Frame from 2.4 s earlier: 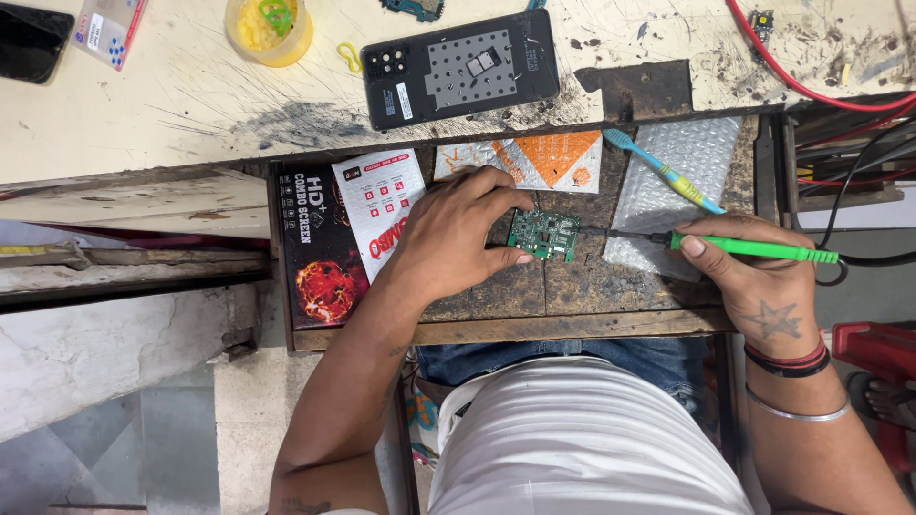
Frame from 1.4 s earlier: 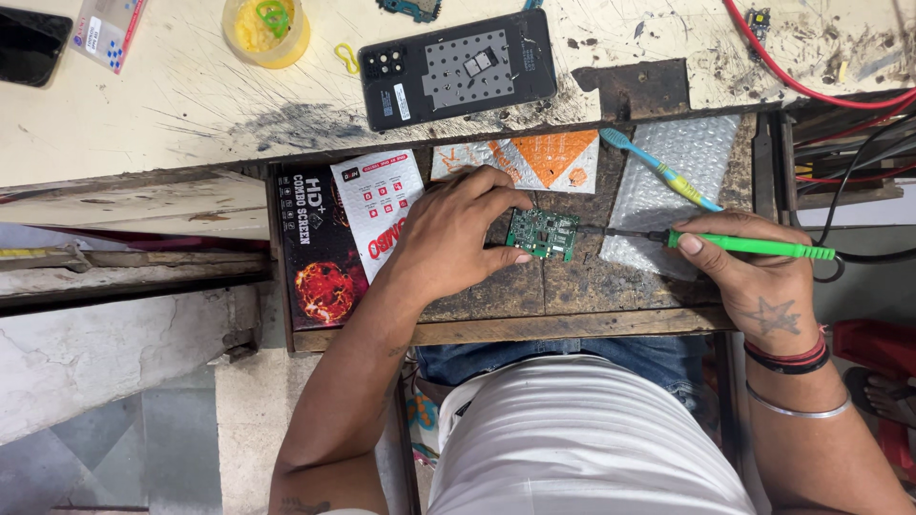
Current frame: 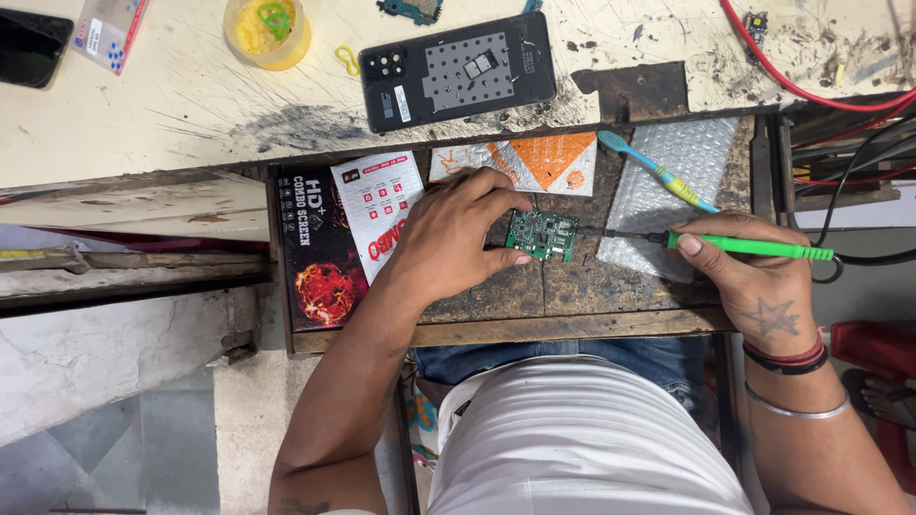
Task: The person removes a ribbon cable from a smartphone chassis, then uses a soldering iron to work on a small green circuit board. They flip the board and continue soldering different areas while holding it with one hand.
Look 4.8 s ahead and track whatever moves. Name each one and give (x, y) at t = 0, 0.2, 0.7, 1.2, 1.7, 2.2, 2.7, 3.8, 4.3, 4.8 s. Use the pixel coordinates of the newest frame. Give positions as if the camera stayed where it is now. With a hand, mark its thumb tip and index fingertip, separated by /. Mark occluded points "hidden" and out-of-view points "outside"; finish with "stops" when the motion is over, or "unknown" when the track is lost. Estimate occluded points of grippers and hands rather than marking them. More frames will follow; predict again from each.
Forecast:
small green circuit board: (541, 235) (541, 236) (540, 236) (540, 241) (531, 249) stops
green-handled soldering iron: (704, 243) (703, 244) (712, 238) (694, 235) (696, 239) (703, 246) (701, 248) (688, 259) (691, 263) (697, 262)
left hand: (523, 266)/(524, 207) (523, 267)/(524, 208) (520, 263)/(522, 204) (521, 269)/(524, 207) (509, 273)/(517, 213) (513, 277)/(528, 214) (513, 276)/(523, 216) (508, 281)/(523, 218) stops
right hand: (684, 244)/(684, 230) (683, 242)/(687, 230) (687, 239)/(687, 228) (683, 242)/(679, 228) (683, 247)/(679, 232) (688, 252)/(682, 239) (688, 256)/(682, 241) (679, 269)/(678, 248) (681, 271)/(678, 254) (683, 271)/(684, 252)

